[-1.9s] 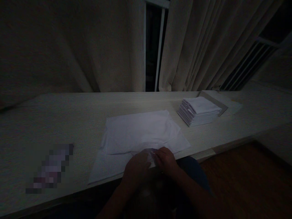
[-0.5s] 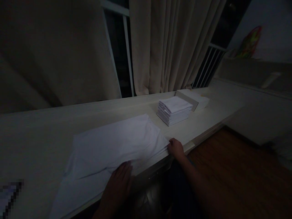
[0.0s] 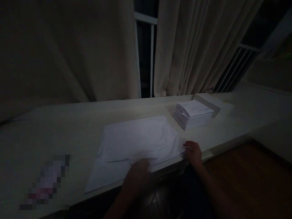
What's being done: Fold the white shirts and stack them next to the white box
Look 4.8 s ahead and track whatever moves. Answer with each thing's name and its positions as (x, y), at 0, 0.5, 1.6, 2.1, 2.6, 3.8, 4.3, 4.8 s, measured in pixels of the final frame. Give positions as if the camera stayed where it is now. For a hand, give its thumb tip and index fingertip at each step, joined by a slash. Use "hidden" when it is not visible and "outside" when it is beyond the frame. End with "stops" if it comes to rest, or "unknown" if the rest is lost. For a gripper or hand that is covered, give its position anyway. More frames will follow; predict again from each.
white shirt: (136, 146) (136, 148) hidden (135, 146) (135, 146) (130, 150) stops
left hand: (147, 174)/(150, 165) (100, 158)/(94, 157) unknown
right hand: (187, 149)/(183, 145) (144, 154)/(142, 144) unknown

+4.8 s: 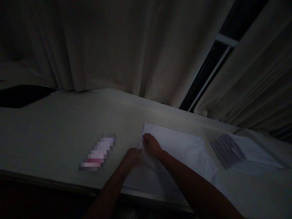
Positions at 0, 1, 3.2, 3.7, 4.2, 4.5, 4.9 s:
white shirt: (170, 159) (171, 159) (191, 159) (191, 158) (191, 158) (194, 159) (189, 156)
left hand: (144, 152)/(142, 154) (145, 160)/(144, 147) (198, 175)/(199, 163) (200, 176)/(200, 162) (201, 177)/(200, 163) (204, 162)/(204, 155) (208, 161)/(206, 153)
right hand: (144, 141)/(142, 136) (140, 141)/(143, 133) (218, 161)/(219, 164) (219, 159)/(219, 164) (222, 163)/(219, 166) (225, 165)/(224, 158) (215, 166)/(217, 162)

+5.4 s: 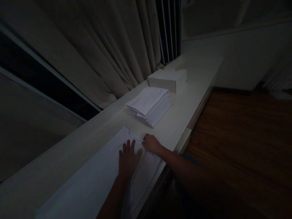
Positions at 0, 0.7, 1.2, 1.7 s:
white shirt: (109, 181) (104, 186) (106, 189) (115, 189)
left hand: (140, 150)/(134, 141) (138, 153)/(135, 142) (141, 152)/(134, 142) (80, 186)/(69, 183)
right hand: (144, 144)/(144, 141) (125, 157)/(125, 145) (118, 137)/(124, 128) unknown

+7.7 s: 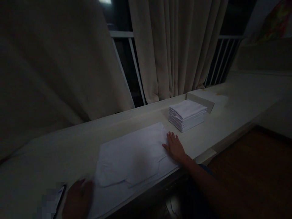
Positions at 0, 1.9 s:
white shirt: (136, 161) (138, 172)
left hand: (95, 179)/(90, 174) outside/(98, 212)
right hand: (163, 145)/(167, 134) (195, 166)/(180, 157)

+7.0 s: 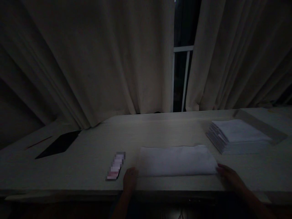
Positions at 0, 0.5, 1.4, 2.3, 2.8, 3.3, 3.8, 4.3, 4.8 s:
white shirt: (176, 161) (173, 162) (171, 161) stops
left hand: (138, 171)/(138, 170) (140, 166)/(136, 163) unknown
right hand: (219, 169)/(218, 167) (217, 162)/(218, 159) (203, 161)/(206, 153) unknown

